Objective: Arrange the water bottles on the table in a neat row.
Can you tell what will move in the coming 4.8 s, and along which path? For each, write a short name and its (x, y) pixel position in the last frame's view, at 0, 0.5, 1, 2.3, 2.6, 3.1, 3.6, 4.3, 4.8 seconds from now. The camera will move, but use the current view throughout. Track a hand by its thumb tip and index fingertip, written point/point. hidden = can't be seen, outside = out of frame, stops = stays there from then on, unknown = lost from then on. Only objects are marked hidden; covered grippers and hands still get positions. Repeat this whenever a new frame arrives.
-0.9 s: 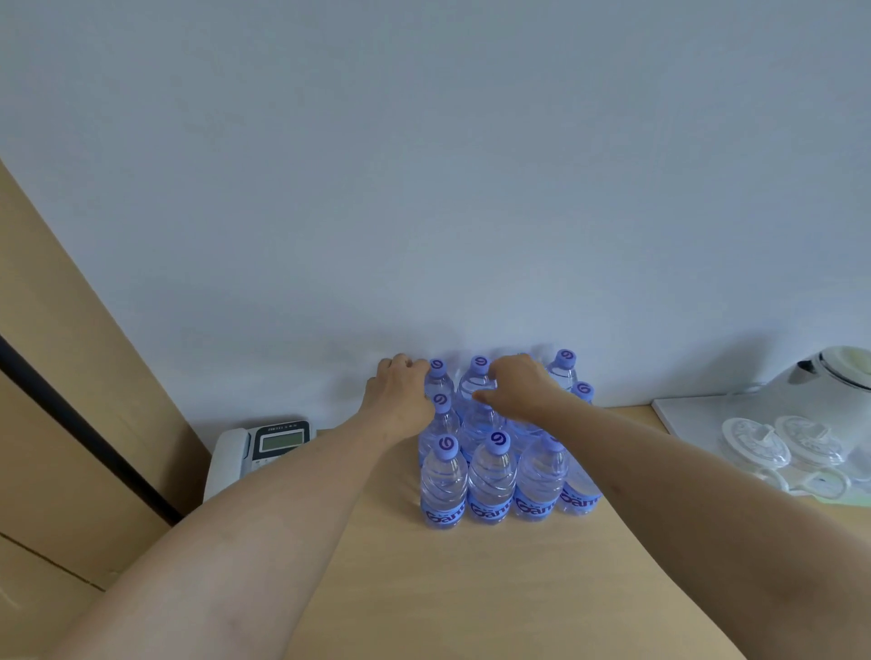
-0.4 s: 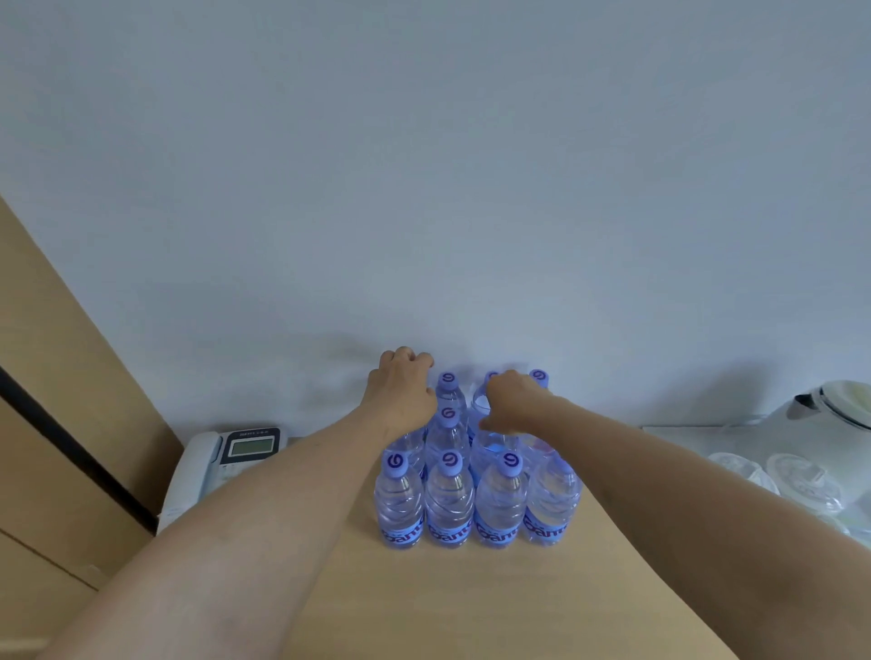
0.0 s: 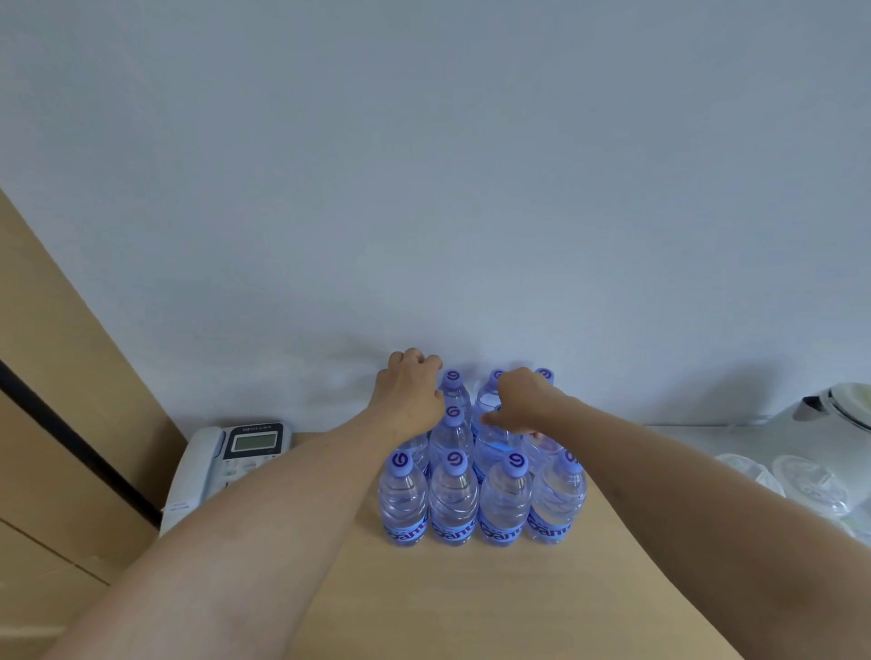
clear water bottle with purple cap: (543, 382) (543, 382) (543, 382) (543, 382) (543, 382) (543, 382) (543, 382) (539, 400) (536, 401)
left hand: (433, 385)/(436, 359) (439, 392)/(441, 367) (452, 388)/(452, 367) (484, 387)/(483, 361) (478, 387)/(475, 364) (481, 381)/(478, 357) (483, 381)/(481, 356) (471, 366)/(474, 349) (464, 366)/(468, 348)
right hand: (486, 416)/(510, 404) (492, 422)/(513, 412) (525, 380)/(546, 386) (545, 426)/(561, 408) (550, 430)/(548, 415) (550, 434)/(540, 414) (548, 432)/(546, 414) (551, 379)/(550, 375) (553, 376)/(536, 370)

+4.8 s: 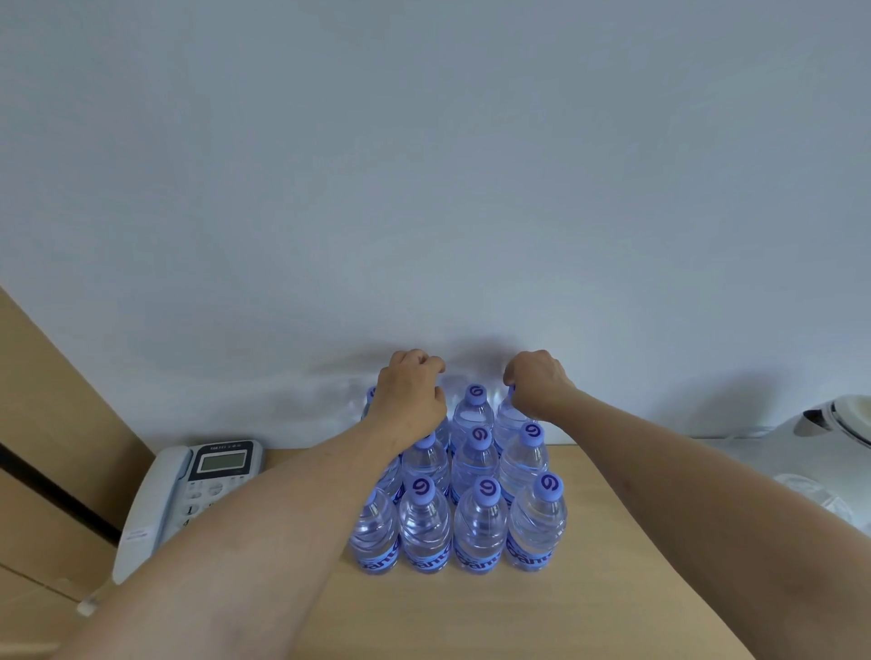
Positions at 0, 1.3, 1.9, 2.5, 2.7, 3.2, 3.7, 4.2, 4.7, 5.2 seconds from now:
left hand: (435, 383)/(440, 362) (387, 383)/(392, 362) (375, 384)/(383, 363) (354, 391)/(362, 370) (355, 391)/(363, 372) (354, 393)/(361, 371) (325, 390)/(333, 369) (314, 395)/(322, 372) stops
right hand: (532, 391)/(515, 385) (466, 402)/(474, 395) (411, 382)/(432, 383) (405, 394)/(428, 393) (409, 397)/(428, 395) (402, 397)/(423, 388) (376, 400)/(379, 393) (383, 392)/(377, 402) (383, 395)/(383, 401) (373, 403)/(382, 385)

